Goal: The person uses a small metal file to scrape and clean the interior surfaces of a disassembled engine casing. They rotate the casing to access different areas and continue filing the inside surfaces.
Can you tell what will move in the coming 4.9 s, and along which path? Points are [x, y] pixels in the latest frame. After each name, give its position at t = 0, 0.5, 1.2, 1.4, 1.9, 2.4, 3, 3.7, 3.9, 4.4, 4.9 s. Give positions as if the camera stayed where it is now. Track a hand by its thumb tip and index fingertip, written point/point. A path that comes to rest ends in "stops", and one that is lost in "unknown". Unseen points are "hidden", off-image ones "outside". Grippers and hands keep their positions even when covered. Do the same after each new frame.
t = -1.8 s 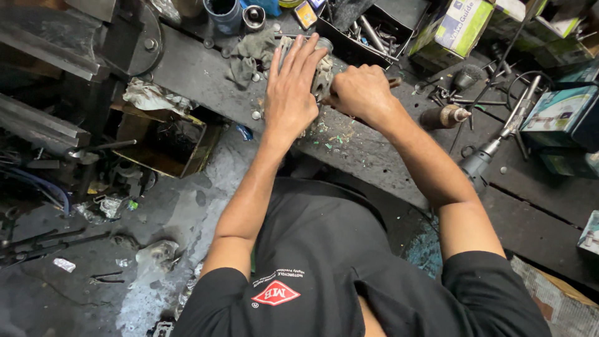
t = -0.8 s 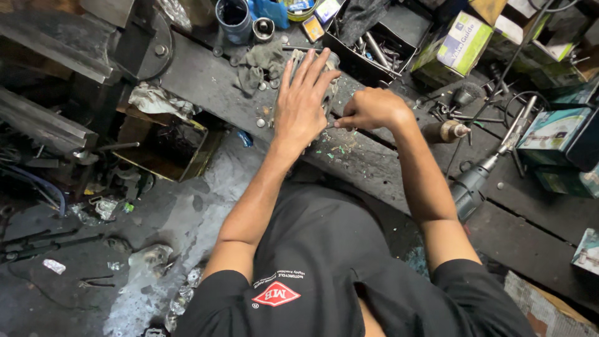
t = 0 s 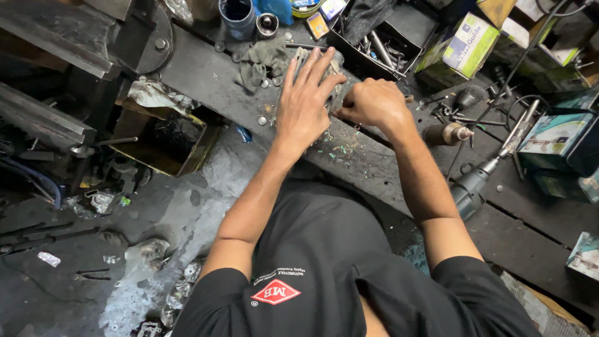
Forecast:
small metal file: [333, 114] [333, 112] [333, 107] [331, 109] [333, 109] [332, 106] [342, 110] [339, 104] [334, 105] [334, 101] [327, 107]
left hand: [318, 99]/[339, 80] [321, 99]/[341, 83] [321, 98]/[340, 81] [311, 95]/[334, 76] [310, 97]/[332, 70] [309, 96]/[331, 65] [310, 94]/[335, 66] [312, 96]/[333, 73] [312, 96]/[333, 66] [315, 98]/[334, 66] [317, 100]/[334, 61]
right hand: [339, 115]/[351, 108] [339, 115]/[352, 105] [340, 110]/[350, 107] [338, 112]/[344, 115] [339, 113]/[349, 112] [336, 113]/[348, 111] [344, 113]/[352, 105] [344, 106]/[355, 101] [337, 108]/[347, 107] [333, 107]/[344, 109] [333, 109]/[338, 111]

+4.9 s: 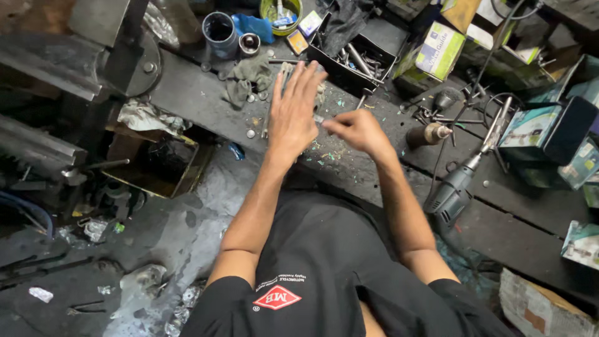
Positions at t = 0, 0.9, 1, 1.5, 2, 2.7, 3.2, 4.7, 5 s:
finned aluminium engine casing: [300, 103] [304, 108] [303, 108] [302, 109] [301, 108] [302, 109] [302, 109] [282, 110] [296, 119]
small metal file: [320, 120] [324, 118] [324, 118] [331, 115] [323, 119] [325, 116] [323, 120] [351, 131] [348, 131]
left hand: [311, 114]/[323, 77] [305, 114]/[320, 81] [305, 114]/[321, 85] [307, 116]/[322, 86] [306, 114]/[321, 84] [305, 115]/[322, 84] [306, 117]/[323, 85] [262, 111]/[257, 73] [291, 146]/[275, 132]
right hand: [326, 122]/[331, 123] [327, 121]/[338, 123] [327, 120]/[338, 123] [332, 119]/[341, 121] [325, 124]/[334, 126] [328, 120]/[338, 123] [326, 122]/[336, 127] [355, 137]/[352, 147] [353, 136]/[351, 144]

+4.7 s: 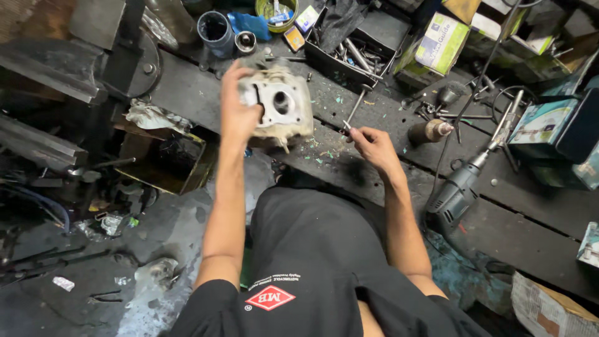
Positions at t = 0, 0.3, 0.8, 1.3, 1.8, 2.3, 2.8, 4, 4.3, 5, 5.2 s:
finned aluminium engine casing: [275, 106] [290, 115] [311, 132] [309, 131] [297, 125] [298, 129] [298, 128] [288, 105] [282, 107] [286, 107] [287, 106]
small metal file: [348, 126] [345, 127] [326, 125] [325, 125] [313, 119] [311, 125] [309, 124] [308, 132] [305, 118] stops
grey-green rag: [251, 64] [251, 64] [251, 64] [227, 111] [186, 64] stops
left hand: [255, 107]/[249, 68] [286, 142]/[270, 127] [301, 175]/[284, 134] [217, 107]/[217, 97] [257, 95]/[259, 86] [281, 98]/[282, 91] [281, 99]/[282, 92] [284, 109]/[275, 114] [270, 101]/[263, 107] stops
right hand: [352, 132]/[349, 143] [350, 131]/[348, 140] [330, 134]/[335, 129] [330, 130]/[335, 126] [317, 128]/[320, 123] [316, 128]/[322, 122] [316, 128]/[322, 125] [308, 143]/[309, 133] [306, 127]/[309, 121] [309, 128]/[316, 125] [312, 128]/[320, 125]

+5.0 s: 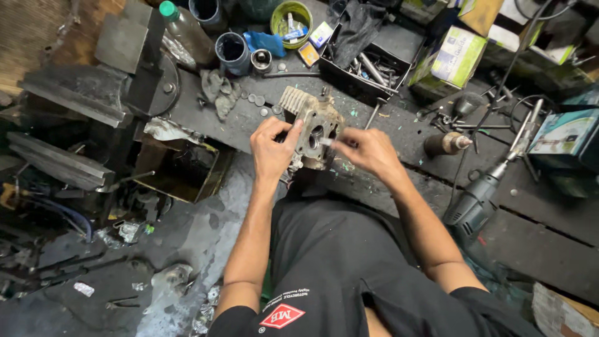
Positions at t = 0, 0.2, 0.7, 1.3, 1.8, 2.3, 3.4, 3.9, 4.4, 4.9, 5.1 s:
small metal file: [328, 142] [332, 139] [327, 142] [328, 144] [330, 133] [329, 139] [333, 144] [334, 146] [340, 132] [334, 141] [335, 142]
right hand: [332, 148]/[338, 144] [335, 148]/[342, 144] [332, 148]/[340, 145] [335, 144]/[344, 142] [332, 142]/[341, 140] [329, 144]/[338, 146] [338, 144]/[349, 140] [340, 144]/[356, 140] [344, 143]/[358, 141] [338, 144]/[350, 142] [341, 144]/[354, 140]

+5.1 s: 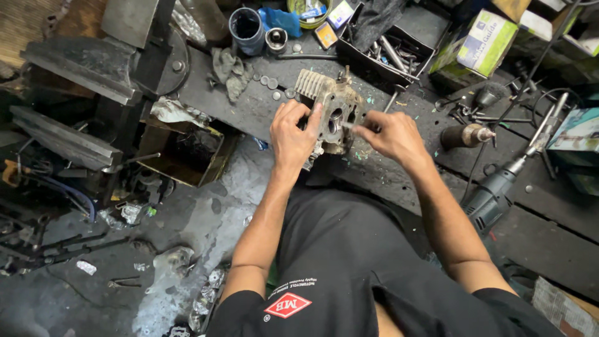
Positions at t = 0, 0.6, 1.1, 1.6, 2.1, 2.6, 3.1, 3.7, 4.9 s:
small metal file: [348, 125] [348, 125] [350, 121] [353, 132] [345, 131] [348, 128] [350, 122] [367, 132] [351, 124]
right hand: [355, 128]/[369, 124] [352, 128]/[366, 123] [354, 129]/[369, 124] [359, 131]/[373, 128] [351, 132]/[365, 129] [355, 128]/[369, 127] [355, 131]/[371, 128] [365, 115]/[380, 116] [355, 129]/[371, 125]

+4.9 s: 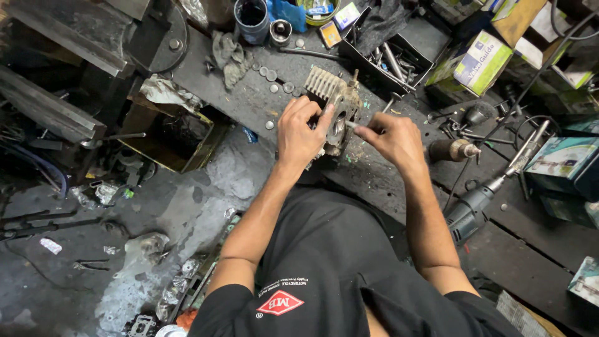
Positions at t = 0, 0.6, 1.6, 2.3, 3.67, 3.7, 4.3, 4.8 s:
right hand: [356, 131]/[372, 130] [355, 131]/[373, 130] [352, 133]/[367, 136] [351, 133]/[363, 139] [353, 132]/[367, 134] [353, 131]/[367, 132] [350, 130]/[364, 132] [348, 129]/[362, 130]

